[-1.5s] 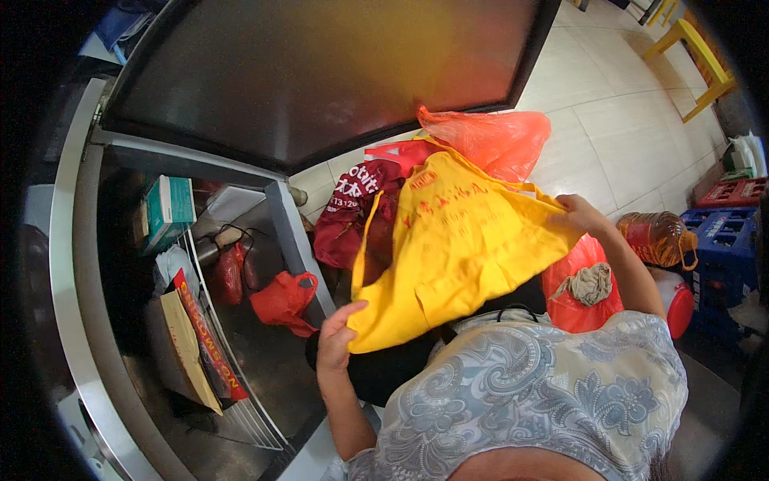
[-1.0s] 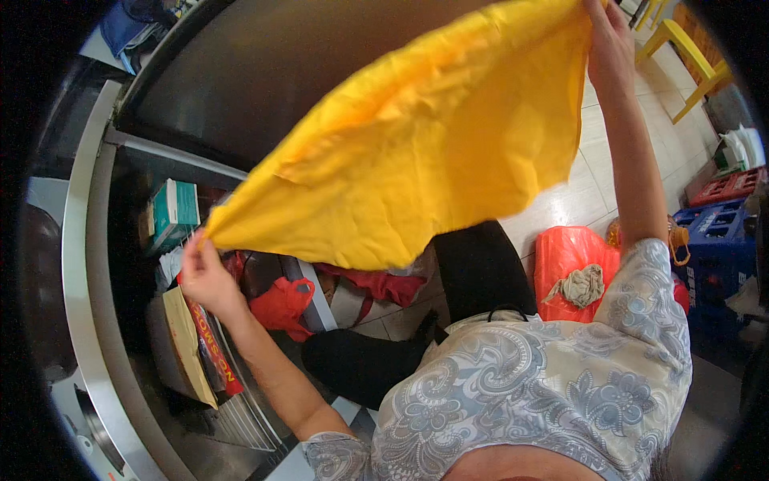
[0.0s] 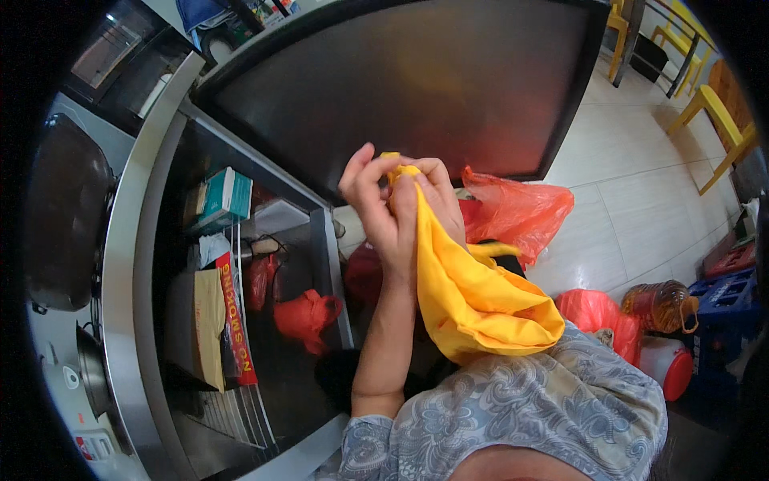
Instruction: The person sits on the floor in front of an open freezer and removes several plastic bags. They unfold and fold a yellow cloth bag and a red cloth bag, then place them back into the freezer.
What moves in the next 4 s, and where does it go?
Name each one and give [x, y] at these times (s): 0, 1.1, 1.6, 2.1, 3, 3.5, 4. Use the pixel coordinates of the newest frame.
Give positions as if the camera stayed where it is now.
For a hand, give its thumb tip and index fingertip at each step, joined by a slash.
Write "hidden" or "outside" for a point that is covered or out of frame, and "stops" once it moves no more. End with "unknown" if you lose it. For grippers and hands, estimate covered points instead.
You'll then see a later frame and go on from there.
yellow cloth apron: [469, 295] [450, 267] [463, 228] [487, 307] [476, 274] [484, 271] [496, 280]
left hand: [396, 181]/[390, 165] [383, 285]/[370, 269] [380, 270]/[371, 261] [431, 379]/[443, 359] [432, 306]/[440, 300] [498, 311]/[511, 292] [468, 293]/[469, 271]
right hand: [415, 174]/[397, 167] [528, 254]/[514, 222] [569, 186]/[575, 170] [568, 349]/[557, 334] [479, 328]/[473, 292] [469, 330]/[464, 313] [477, 340]/[483, 300]

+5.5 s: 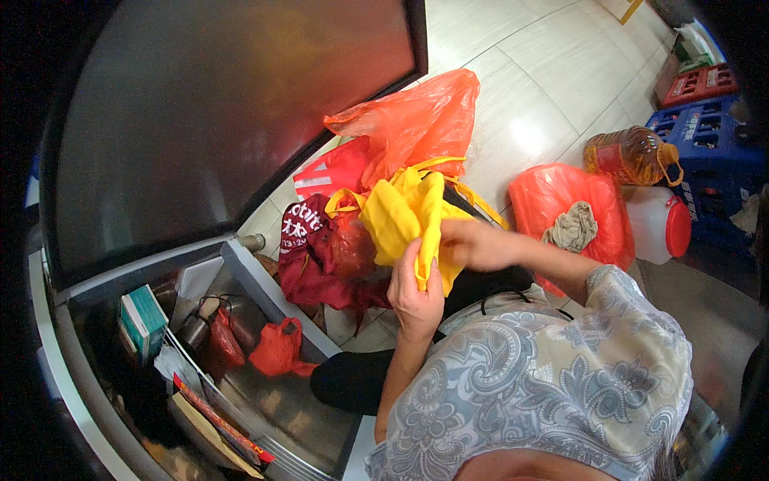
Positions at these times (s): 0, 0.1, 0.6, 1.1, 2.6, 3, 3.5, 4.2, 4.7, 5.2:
yellow cloth apron: [412, 226] [412, 225] [422, 234] [428, 234] [435, 223] [416, 226] [444, 248] [449, 247] [437, 229] [416, 212]
left hand: [436, 261]/[421, 238] [438, 265]/[428, 242] [376, 226]/[352, 211] [394, 192]/[385, 187] [424, 231]/[403, 206] [425, 260]/[412, 250] [462, 303]/[464, 290] [450, 288]/[445, 273] [416, 241]/[390, 233] [384, 232]/[371, 214]
right hand: [446, 259]/[423, 247] [438, 212]/[423, 215] [415, 195]/[414, 198] [407, 187]/[408, 193] [446, 233]/[440, 220] [439, 245]/[420, 223] [489, 261]/[469, 262] [490, 261]/[478, 250] [463, 223]/[452, 205] [447, 211]/[430, 188]

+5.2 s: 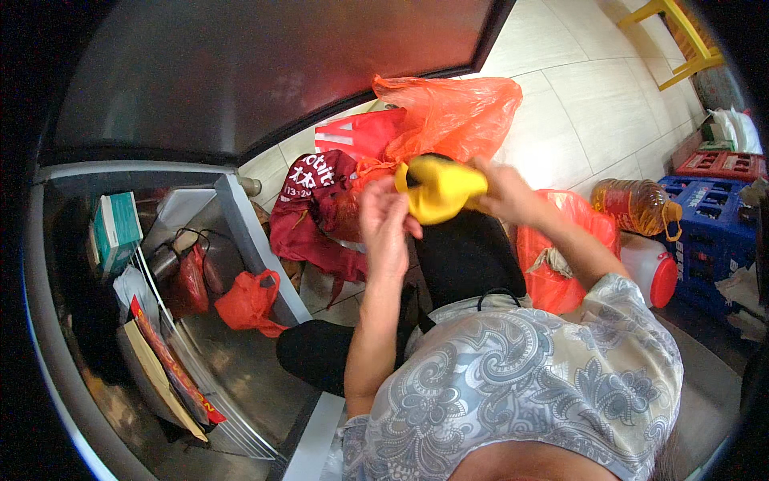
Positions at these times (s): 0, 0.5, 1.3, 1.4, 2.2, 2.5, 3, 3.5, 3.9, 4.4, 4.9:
yellow cloth apron: [442, 190] [398, 87] [440, 91] [439, 91] [401, 185] [398, 113] [410, 31] [372, 249] [425, 128] [393, 160] [427, 267]
left hand: [408, 199]/[397, 179] [451, 185]/[440, 142] [286, 234]/[287, 214] [283, 238]/[280, 217] [420, 206]/[423, 183] [375, 195]/[345, 169] [371, 252]/[369, 234] [248, 166]/[250, 157] [327, 251]/[327, 250] [388, 244]/[379, 253] [392, 262]/[395, 239]
right hand: [471, 198]/[460, 172] [429, 85]/[408, 36] [449, 66]/[432, 47] [446, 68]/[429, 51] [409, 154]/[387, 164] [426, 92]/[399, 75] [422, 25]/outside [407, 222]/[381, 200] [444, 121]/[391, 109] [414, 152]/[401, 124] [454, 248]/[415, 256]

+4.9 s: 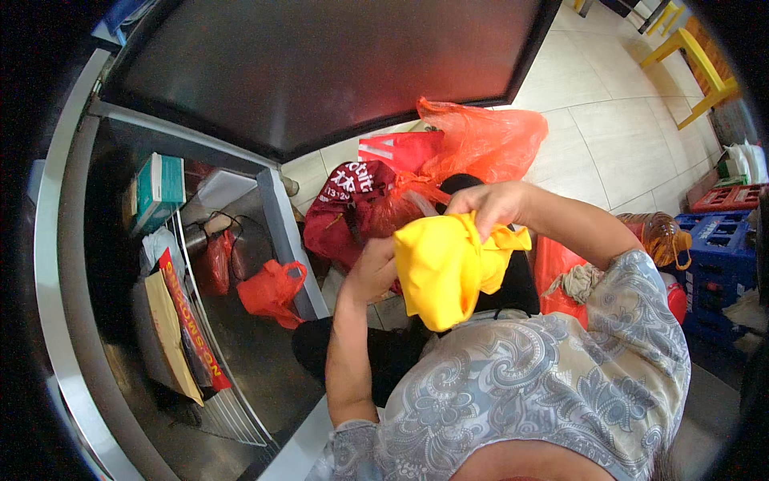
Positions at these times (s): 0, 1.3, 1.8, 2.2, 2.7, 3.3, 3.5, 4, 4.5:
yellow cloth apron: [454, 262] [411, 219] [411, 228] [403, 229] [386, 232] [394, 243] [395, 242] [393, 242] [367, 302]
left hand: [422, 256]/[427, 238] [424, 251]/[421, 239] [430, 246]/[414, 237] [412, 236]/[406, 244] [394, 238]/[390, 235] [392, 238]/[387, 239] [396, 243]/[392, 237] [410, 253]/[399, 236] [371, 307]/[369, 295]
right hand: [480, 241]/[445, 249] [427, 227]/[417, 205] [436, 234]/[421, 210] [424, 238]/[420, 212] [410, 247]/[406, 218] [408, 254]/[402, 224] [413, 254]/[411, 227] [415, 254]/[409, 225] [435, 122]/[426, 116]

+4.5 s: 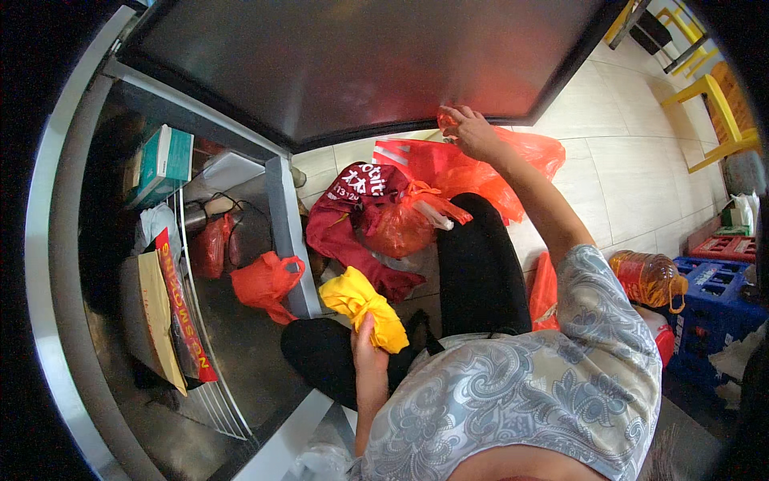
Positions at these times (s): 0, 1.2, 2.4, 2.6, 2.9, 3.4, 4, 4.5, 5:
yellow cloth apron: [363, 308] [530, 223] hidden hidden hidden hidden hidden hidden hidden
large orange plastic bag: [511, 166] [569, 193] [558, 181] [605, 215] stops
dark red printed apron: [346, 222] [346, 222] [346, 222] [346, 222] [346, 222] [344, 226] [487, 241] [474, 245] [543, 240]
small knotted red plastic bag with contents: [402, 225] [402, 225] [402, 225] [409, 215] [421, 223] [401, 230] stops
left hand: [367, 314]/[366, 300] [501, 219]/[515, 191] [392, 257]/[387, 244] [408, 239]/[398, 221] [415, 222]/[400, 197] [340, 247]/[335, 235] [447, 323]/[453, 318] [419, 266]/[414, 249] [466, 316]/[463, 302]
right hand: [455, 135]/[448, 127] [658, 220]/[712, 142] [614, 190]/[617, 154] [594, 215]/[596, 193] [533, 201]/[530, 169] [408, 301]/[393, 282] [535, 144]/[515, 140] [534, 180]/[518, 174] [638, 197]/[631, 167]

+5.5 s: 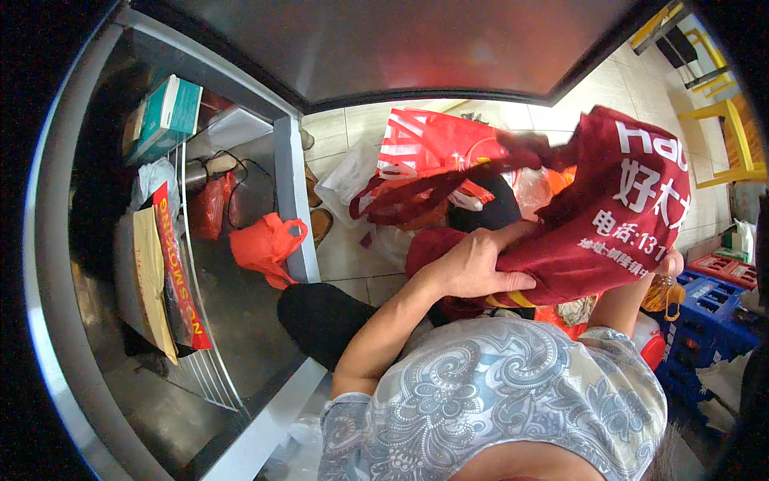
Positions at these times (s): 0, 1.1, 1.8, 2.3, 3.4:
dark red printed apron: [589, 216] [415, 224] [444, 95] [588, 104] [622, 305]
left hand: [532, 285]/[532, 234] [309, 180]/[308, 185] [208, 170]/[207, 156] [200, 305]/[159, 269] [153, 393]/[147, 370]
right hand: [663, 241]/[653, 167] [578, 141]/[582, 131] unknown

